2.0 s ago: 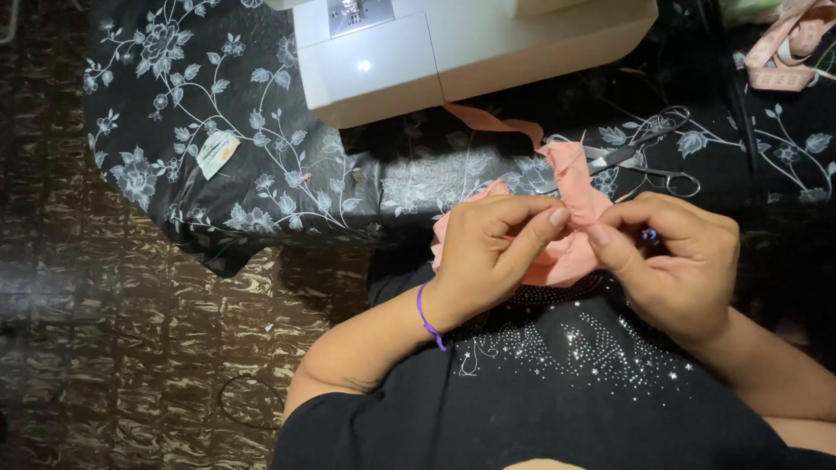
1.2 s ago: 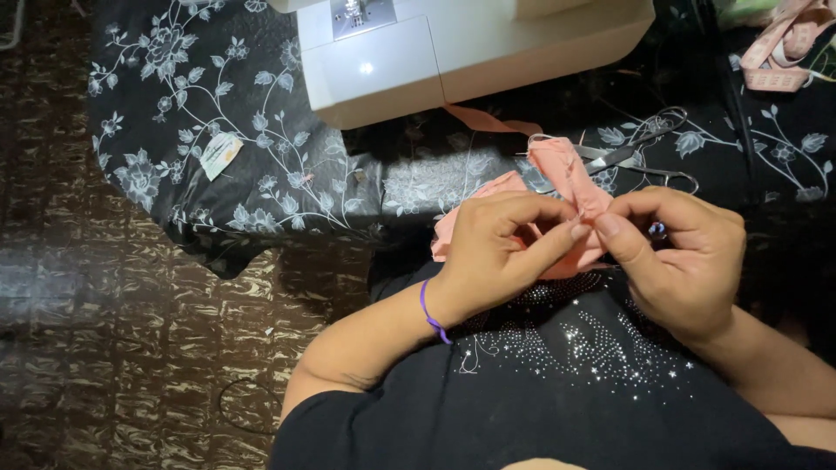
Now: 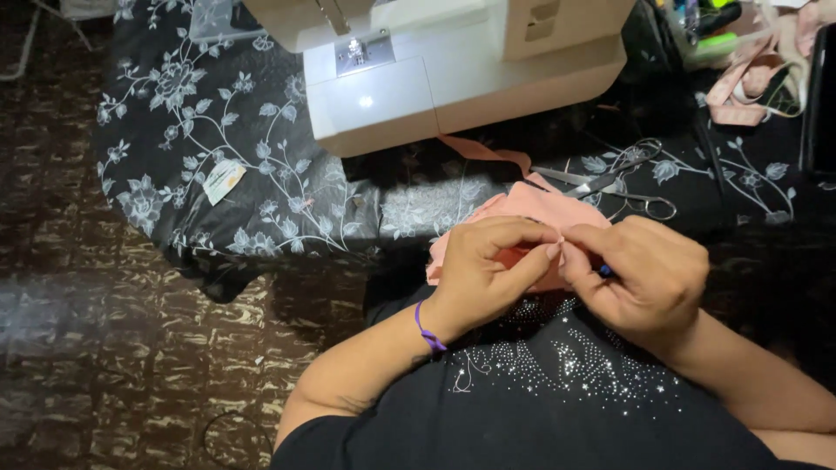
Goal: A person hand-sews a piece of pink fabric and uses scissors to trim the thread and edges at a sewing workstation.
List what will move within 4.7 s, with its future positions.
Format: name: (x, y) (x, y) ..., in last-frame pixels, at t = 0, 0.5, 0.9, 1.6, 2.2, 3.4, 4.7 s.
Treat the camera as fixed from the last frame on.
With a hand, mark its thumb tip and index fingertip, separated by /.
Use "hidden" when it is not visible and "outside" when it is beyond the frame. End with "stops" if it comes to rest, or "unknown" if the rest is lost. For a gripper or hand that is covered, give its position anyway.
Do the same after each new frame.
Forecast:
pink fabric piece: (538, 213) (542, 220) (557, 228) (547, 234) (549, 242) (551, 237) (532, 214)
blue-handled seam ripper: (605, 270) (619, 266) (626, 249) hidden hidden (659, 166) (649, 231)
left hand: (555, 245)/(559, 244) (554, 249)/(558, 253) (552, 250)/(557, 248) (537, 226)/(534, 217) (539, 235)/(538, 217) (532, 227)/(543, 215) (511, 189)/(506, 195)
right hand: (567, 240)/(564, 235) (582, 237)/(581, 242) (607, 223)/(598, 223) (577, 240)/(564, 223) (588, 241)/(569, 231) (634, 156)/(632, 157) (604, 233)/(604, 266)

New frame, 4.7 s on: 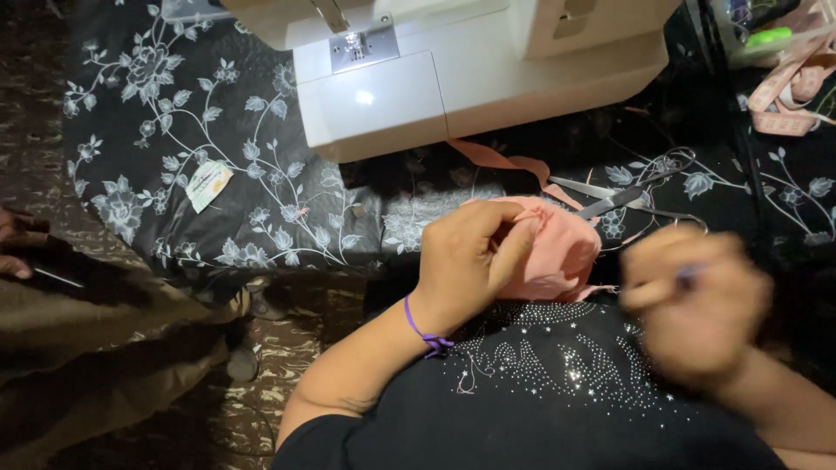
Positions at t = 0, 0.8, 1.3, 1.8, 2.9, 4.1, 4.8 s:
pink fabric piece: (555, 251) (588, 284) (584, 281) (587, 283) (585, 293) (581, 308) (575, 292)
blue-handled seam ripper: (687, 274) (722, 227) (671, 223) (678, 214) (606, 277) (607, 264) (596, 268)
left hand: (532, 222)/(526, 226) (523, 231)/(532, 196) (546, 230)/(524, 223) (552, 243)/(558, 240) (571, 241)/(615, 239) (581, 263)/(597, 259) (557, 246)/(570, 238)
right hand: (635, 272)/(633, 309) (625, 259)/(694, 247) (612, 241)/(657, 255) (616, 239)/(663, 248) (610, 287)/(593, 305) (614, 266)/(609, 313) (627, 274)/(621, 317)

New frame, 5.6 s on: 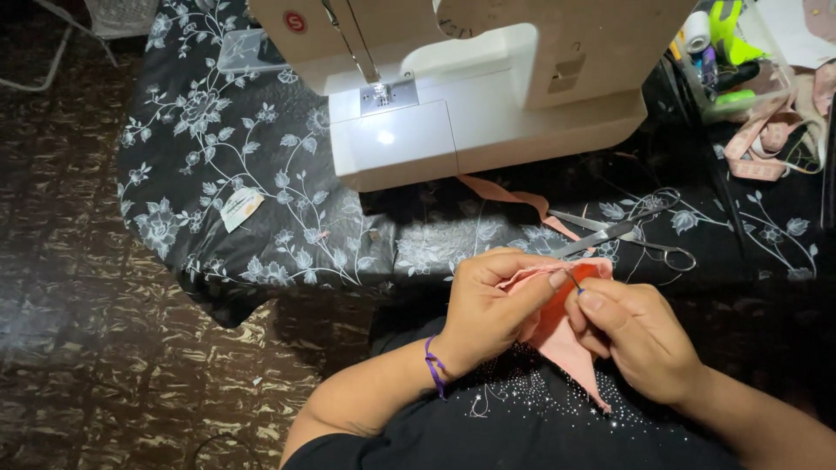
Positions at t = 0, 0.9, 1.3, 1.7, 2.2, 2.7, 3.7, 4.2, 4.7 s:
pink fabric piece: (558, 324) (558, 339) (566, 317) (555, 331) (532, 310) (542, 329) (553, 333) (558, 333) (561, 328)
blue-handled seam ripper: (579, 289) (573, 284) (681, 260) (635, 265) (583, 271) (589, 270) (619, 240) (688, 187) hidden
left hand: (560, 273)/(569, 270) (557, 286)/(567, 290) (536, 273)/(544, 267) (534, 286)/(539, 278) (476, 241)/(489, 248) (520, 280)/(473, 255) (525, 282)/(482, 271) (512, 277)/(470, 270) (512, 274)/(464, 265)
right hand: (584, 292)/(589, 340) (582, 289)/(582, 329) (686, 222)/(661, 250) (551, 278)/(549, 275) (559, 274)/(556, 268) (549, 278)/(545, 282) (579, 239)/(579, 248) (697, 194)/(684, 151) (682, 280)/(633, 233)

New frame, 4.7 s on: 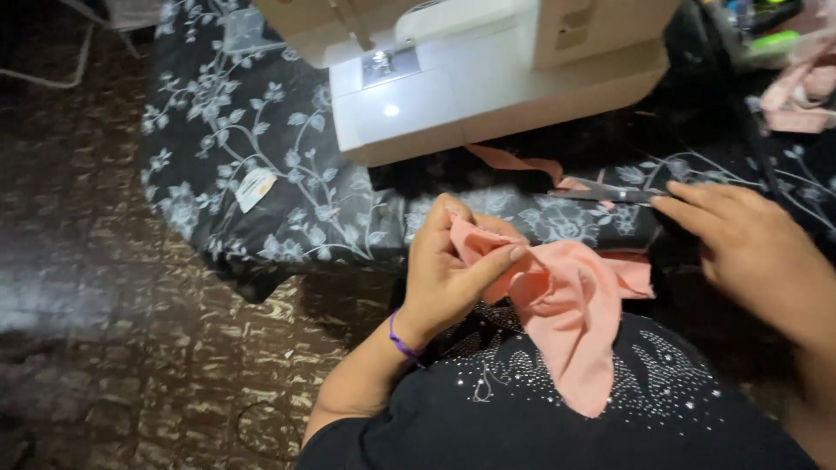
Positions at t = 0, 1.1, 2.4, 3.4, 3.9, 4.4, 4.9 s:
pink fabric piece: (568, 300) (571, 305) (577, 307) (578, 311) (579, 309) (564, 306) (522, 286)
metal scissors: (624, 195) (602, 268) (597, 258) (586, 279) (588, 266) (630, 201) (671, 217)
left hand: (517, 247)/(468, 238) (519, 248)/(479, 240) (551, 259)/(494, 238) (550, 267)/(498, 240) (561, 268)/(509, 235) (521, 256)/(479, 226) (479, 224)/(439, 227)
right hand: (710, 249)/(656, 201) (630, 327)/(623, 252) (652, 297)/(635, 261) (626, 327)/(625, 279) (637, 308)/(631, 275) (668, 233)/(675, 222) (537, 414)/(508, 381)

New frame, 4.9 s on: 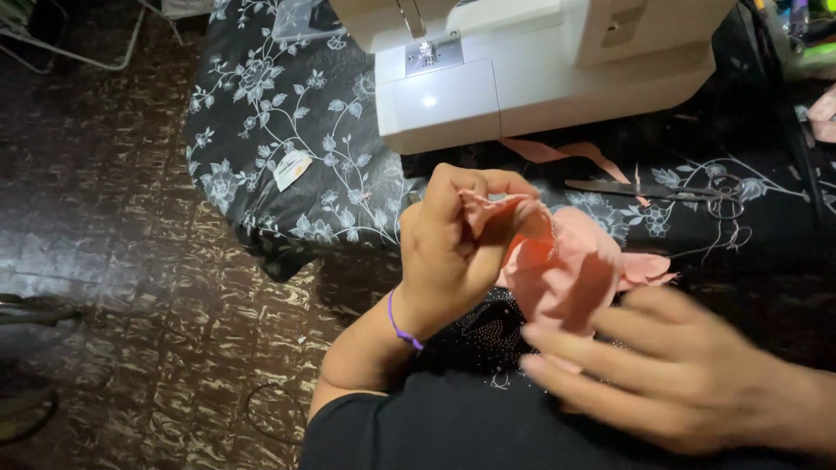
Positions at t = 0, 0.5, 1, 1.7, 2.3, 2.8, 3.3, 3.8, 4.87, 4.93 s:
pink fabric piece: (562, 268) (531, 237) (534, 245) (546, 256) (544, 238) (588, 228) (589, 232) (601, 245) (591, 223) (583, 216)
left hand: (523, 206)/(484, 206) (496, 209)/(453, 229) (495, 198)/(449, 203) (498, 185)/(467, 183) (464, 156)/(428, 147) (603, 264)/(570, 244) (560, 228)/(564, 221) (542, 223)/(543, 236) (422, 172)/(425, 167) (412, 162)/(412, 157)
right hand: (565, 399)/(538, 364) (532, 330)/(567, 207) (600, 238)/(587, 241) (607, 259)/(601, 224) (663, 238)/(649, 231) (644, 218)/(651, 216) (665, 212)/(678, 201) (691, 213)/(705, 198) (826, 183)/outside outside

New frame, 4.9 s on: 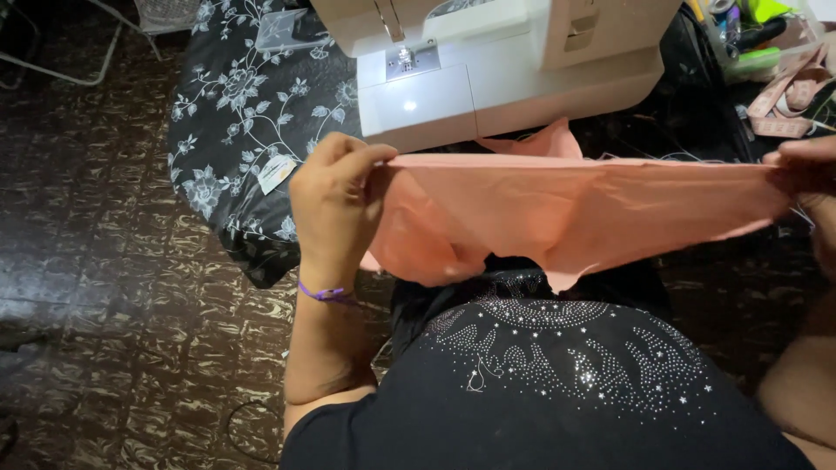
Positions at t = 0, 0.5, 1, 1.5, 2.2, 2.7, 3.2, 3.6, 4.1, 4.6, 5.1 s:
pink fabric piece: (555, 209) (557, 191) (497, 209) (498, 212) (592, 154) (616, 164) (599, 186) (579, 186) (553, 170) (563, 167) (583, 195)
left hand: (393, 158)/(393, 153) (361, 143)/(352, 143) (379, 139)/(374, 143) (393, 139)/(389, 142) (464, 138)/(483, 131) (480, 145)/(504, 138) (435, 135)/(447, 129) (420, 131)/(422, 124) (628, 221)/(640, 143) (619, 190)/(629, 152) (584, 199)/(588, 177)

